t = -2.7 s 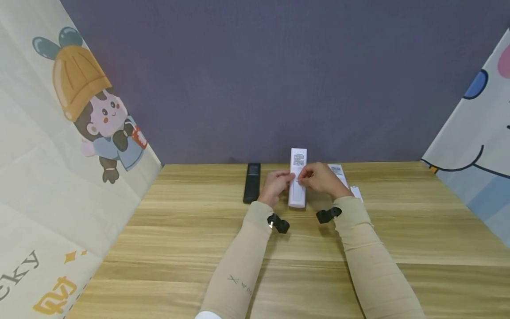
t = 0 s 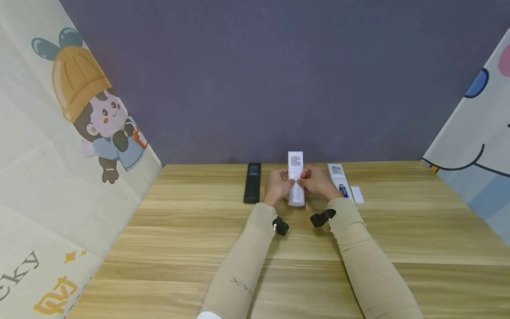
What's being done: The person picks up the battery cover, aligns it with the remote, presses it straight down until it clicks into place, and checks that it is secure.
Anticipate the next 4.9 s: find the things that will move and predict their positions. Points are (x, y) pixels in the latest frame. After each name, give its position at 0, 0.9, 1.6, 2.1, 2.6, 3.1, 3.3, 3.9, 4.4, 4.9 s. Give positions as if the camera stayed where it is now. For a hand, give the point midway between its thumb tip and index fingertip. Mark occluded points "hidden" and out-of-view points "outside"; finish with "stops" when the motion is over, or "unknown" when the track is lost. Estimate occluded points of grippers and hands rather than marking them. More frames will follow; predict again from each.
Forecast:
left hand: (294, 177) (292, 186) stops

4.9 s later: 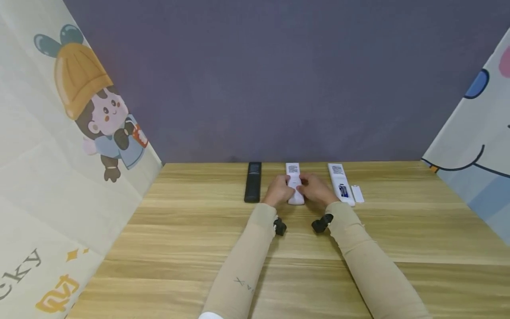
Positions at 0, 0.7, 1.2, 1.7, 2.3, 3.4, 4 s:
left hand: (294, 185) (294, 182) (305, 167) (328, 179) (344, 191) (352, 191) (350, 188)
right hand: (301, 181) (317, 174) (354, 169) (362, 180) (362, 187) (363, 193) (363, 193)

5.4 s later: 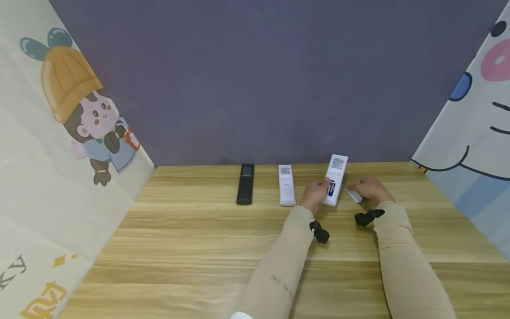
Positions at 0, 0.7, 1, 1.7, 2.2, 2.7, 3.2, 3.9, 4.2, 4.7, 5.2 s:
white battery cover: (354, 195) (355, 195) (355, 195) (356, 192) (357, 191) (357, 191) (357, 192) (356, 192) (356, 191) (356, 183) (353, 177)
right hand: (355, 190) (355, 191) (354, 191) (355, 187) (356, 185) (356, 185) (356, 185) (355, 185) (354, 183) (358, 174) (358, 170)

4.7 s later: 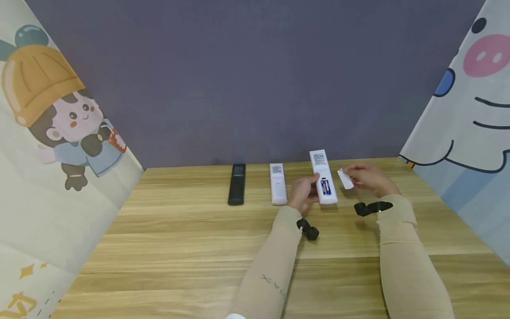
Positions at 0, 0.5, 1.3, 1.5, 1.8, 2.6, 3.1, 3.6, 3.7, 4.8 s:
white battery cover: (346, 179) (343, 173) (338, 172) (336, 172) (335, 174) (332, 179) (330, 182) (329, 184) stops
right hand: (347, 171) (348, 166) (345, 164) (344, 166) (344, 167) (341, 172) (339, 175) (337, 176) stops

